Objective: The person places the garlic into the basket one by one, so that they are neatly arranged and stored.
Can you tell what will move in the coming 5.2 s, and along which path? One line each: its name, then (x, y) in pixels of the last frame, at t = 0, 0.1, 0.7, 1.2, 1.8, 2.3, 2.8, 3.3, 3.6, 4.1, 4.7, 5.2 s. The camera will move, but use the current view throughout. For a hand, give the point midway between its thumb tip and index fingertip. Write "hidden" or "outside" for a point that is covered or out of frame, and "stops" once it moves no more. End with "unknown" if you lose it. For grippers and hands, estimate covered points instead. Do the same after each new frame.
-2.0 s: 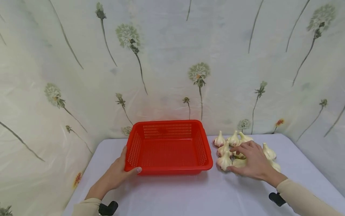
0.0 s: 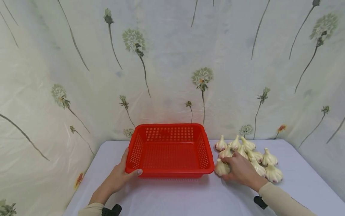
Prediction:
white garlic bulb: (222, 169) (221, 169) (222, 166) (225, 142) (195, 132) (177, 130) (163, 132) (152, 136) (150, 141) stops
right hand: (226, 167) (226, 167) (225, 165) (230, 142) (200, 133) (181, 132) (169, 135) (159, 137) (156, 141) (155, 144) (154, 141) (156, 140)

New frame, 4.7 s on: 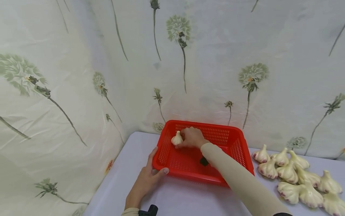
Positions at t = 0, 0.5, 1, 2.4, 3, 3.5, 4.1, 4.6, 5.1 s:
white garlic bulb: (289, 192) (289, 192) (289, 192) (289, 192) (289, 192) (289, 196) (285, 193) (284, 193) (280, 178)
right hand: (183, 140) (186, 139) (209, 127) (293, 174) (296, 194) (295, 196) (288, 194) (286, 194) (280, 180)

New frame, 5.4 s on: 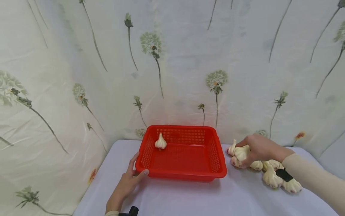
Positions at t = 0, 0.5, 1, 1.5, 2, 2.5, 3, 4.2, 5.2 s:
white garlic bulb: (241, 153) (229, 135) (209, 132) (192, 133) (180, 136) (172, 139) (172, 142) (174, 143) (174, 145)
right hand: (241, 156) (230, 137) (211, 133) (195, 133) (184, 136) (177, 138) (177, 141) (179, 143) (180, 139)

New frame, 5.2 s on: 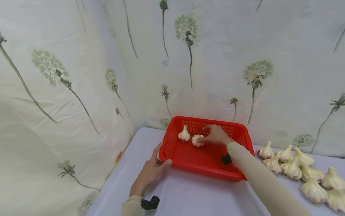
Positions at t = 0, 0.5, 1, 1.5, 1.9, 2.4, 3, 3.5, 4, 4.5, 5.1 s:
white garlic bulb: (314, 191) (314, 191) (314, 191) (314, 191) (314, 191) (314, 191) (314, 192) (312, 192) (308, 190) (297, 169) (269, 140)
right hand: (205, 134) (213, 132) (248, 131) (293, 142) (313, 167) (320, 184) (320, 190) (315, 190) (313, 190) (305, 172) (272, 142)

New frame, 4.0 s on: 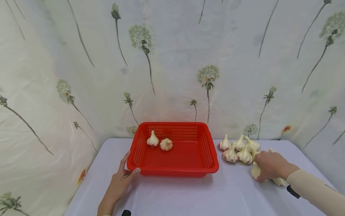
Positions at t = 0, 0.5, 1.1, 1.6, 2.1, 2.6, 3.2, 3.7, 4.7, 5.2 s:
white garlic bulb: (257, 171) (247, 155) (224, 133) (201, 126) (185, 125) (177, 128) (177, 139) (178, 141) stops
right hand: (261, 170) (253, 157) (227, 135) (205, 126) (189, 126) (182, 128) (182, 137) (183, 139) (184, 141) (191, 133)

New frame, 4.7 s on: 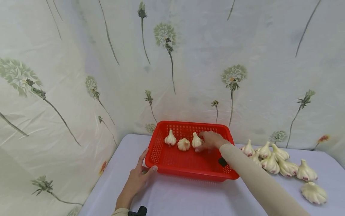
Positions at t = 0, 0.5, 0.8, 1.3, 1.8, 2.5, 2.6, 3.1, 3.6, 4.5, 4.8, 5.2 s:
white garlic bulb: (314, 193) (314, 193) (314, 193) (314, 193) (314, 193) (314, 193) (314, 193) (314, 193) (314, 194) (315, 196) (305, 184) (278, 164)
right hand: (202, 142) (210, 136) (223, 132) (253, 138) (295, 158) (316, 183) (314, 185) (311, 189) (312, 190) (313, 191) (303, 180) (278, 160)

